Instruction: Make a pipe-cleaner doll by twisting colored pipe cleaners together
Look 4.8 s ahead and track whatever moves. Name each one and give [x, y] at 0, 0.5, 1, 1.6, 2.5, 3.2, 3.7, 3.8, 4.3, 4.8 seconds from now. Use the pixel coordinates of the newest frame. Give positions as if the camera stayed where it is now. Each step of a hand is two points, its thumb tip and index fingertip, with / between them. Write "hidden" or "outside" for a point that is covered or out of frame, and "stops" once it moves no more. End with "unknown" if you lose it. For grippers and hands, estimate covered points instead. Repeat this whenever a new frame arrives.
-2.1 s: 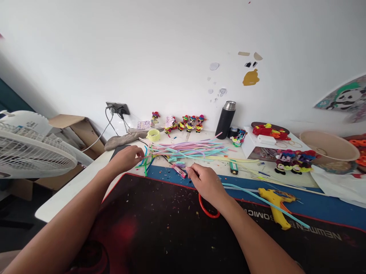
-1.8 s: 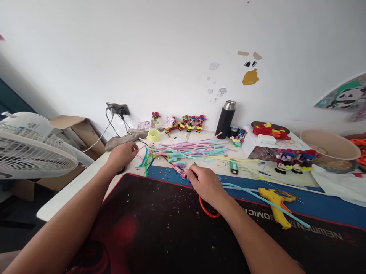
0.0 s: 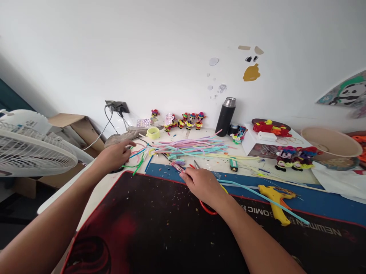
short green pipe cleaners: [138, 165] [138, 165] [144, 163] [141, 159] [205, 153] [202, 156] [189, 144] [189, 144] [188, 146] [196, 152]
curved green pipe cleaner: hidden hidden [147, 163] [144, 159] [135, 167] stops
left hand: [131, 152]/[135, 147] [132, 158]/[131, 160] [138, 170]/[136, 171] [137, 167]/[132, 169] [193, 164]/[185, 166] [196, 167]/[191, 175] [185, 156]/[181, 164] [185, 155]/[182, 164] [189, 157]/[185, 165] [192, 164]/[192, 172]
right hand: [182, 173]/[187, 181] [182, 174]/[187, 182] [182, 174]/[186, 181] [182, 175]/[185, 181] [197, 150]/[197, 161] [199, 151]/[196, 157] [217, 141]/[215, 150] [214, 142]/[213, 153] [204, 149]/[204, 152] [197, 153]/[200, 165]

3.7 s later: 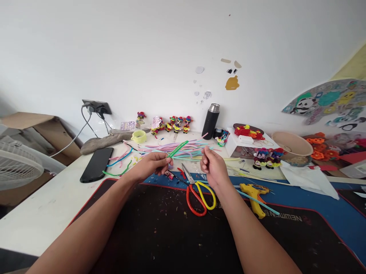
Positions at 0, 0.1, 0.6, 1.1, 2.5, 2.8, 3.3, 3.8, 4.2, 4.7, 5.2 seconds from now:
short green pipe cleaners: [178, 149] [178, 149] [179, 151] [187, 157] [184, 159] [185, 159] [188, 160] [187, 158] [185, 159] stops
left hand: [173, 160]/[169, 169] [173, 159]/[170, 168] [177, 161]/[173, 169] [180, 168]/[180, 176] [174, 156]/[177, 158] [173, 153]/[174, 157] [171, 152]/[173, 151] [180, 160]/[186, 157] [179, 158]/[182, 156] [180, 158]/[182, 155] [177, 156]/[180, 154]
right hand: [204, 145]/[202, 153] [201, 146]/[200, 155] [191, 152]/[191, 155] [184, 157]/[187, 168] [185, 155]/[181, 159] [185, 155]/[183, 163] [189, 153]/[184, 157] [187, 154]/[183, 158] [187, 155]/[183, 159] [187, 155]/[184, 158] [186, 155]/[188, 165]

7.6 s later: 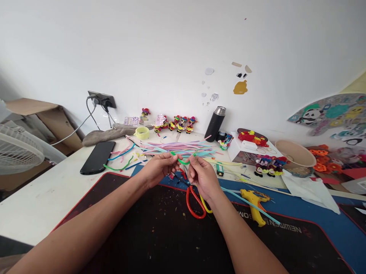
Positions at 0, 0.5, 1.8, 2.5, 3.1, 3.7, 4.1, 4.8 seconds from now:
short green pipe cleaners: [183, 161] [180, 165] [179, 161] [175, 162] [175, 161] [181, 155] stops
left hand: [180, 157]/[180, 160] [184, 163]/[181, 170] [183, 161]/[177, 161] [181, 161]/[173, 163] [180, 160]/[173, 161] [173, 153]/[171, 155] [169, 164]/[171, 167] [177, 153]/[174, 151]
right hand: [190, 155]/[188, 164] [182, 161]/[185, 173] [178, 165]/[178, 172] [176, 169]/[177, 173] [178, 167]/[179, 179] [184, 161]/[180, 169] stops

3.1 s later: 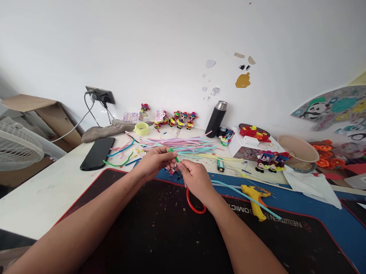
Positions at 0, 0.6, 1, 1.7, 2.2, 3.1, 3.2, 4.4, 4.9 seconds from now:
short green pipe cleaners: [174, 157] [181, 150] [181, 150] [181, 150] [179, 151] [178, 151] [178, 152] [175, 161] [178, 161]
left hand: [180, 156]/[173, 156] [173, 149]/[171, 150] [169, 160]/[171, 163] [177, 148]/[174, 147] [180, 152]/[177, 151] [178, 150]/[175, 149] [178, 150]/[175, 150] [174, 157]/[173, 162] [176, 163]/[180, 167]
right hand: [178, 163]/[179, 174] [184, 156]/[180, 165] [184, 156]/[179, 164] [183, 156]/[180, 165] [181, 157]/[178, 166] [180, 158]/[177, 168] [181, 158]/[178, 167] [178, 164]/[175, 173] [181, 160]/[183, 173]

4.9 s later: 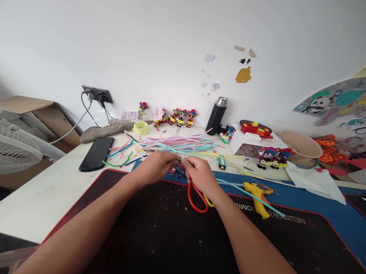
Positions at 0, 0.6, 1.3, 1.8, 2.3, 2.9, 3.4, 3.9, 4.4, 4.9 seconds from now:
left hand: [176, 162]/[181, 166] [180, 156]/[180, 158] [182, 157]/[178, 160] [183, 157]/[179, 159] [182, 160]/[180, 162] [180, 160]/[179, 161] [183, 155]/[178, 157] [184, 156]/[179, 161] [184, 158]/[178, 161] [179, 158]/[176, 159]
right hand: [181, 159]/[184, 172] [183, 156]/[182, 166] [182, 156]/[181, 166] [184, 155]/[184, 164] [185, 155]/[186, 165] [186, 155]/[187, 165] [186, 154]/[188, 164] [183, 156]/[182, 162] [183, 157]/[180, 164] [183, 157]/[180, 164]

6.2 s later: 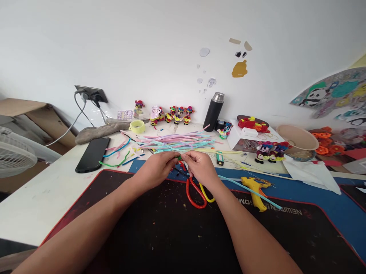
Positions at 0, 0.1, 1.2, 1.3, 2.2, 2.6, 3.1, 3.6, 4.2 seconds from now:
left hand: [178, 159]/[184, 159] [178, 156]/[184, 155] [177, 162]/[177, 163] [176, 161]/[175, 163] [178, 162]/[173, 169] [182, 161]/[175, 168] [179, 162]/[175, 169] [180, 156]/[171, 169] [181, 155]/[177, 168]
right hand: [182, 154]/[180, 161] [182, 153]/[181, 159] [180, 155]/[179, 163] [179, 156]/[178, 164] [180, 155]/[184, 167] [183, 152]/[187, 164] [181, 154]/[188, 167] [181, 151]/[184, 167] [183, 150]/[184, 164]

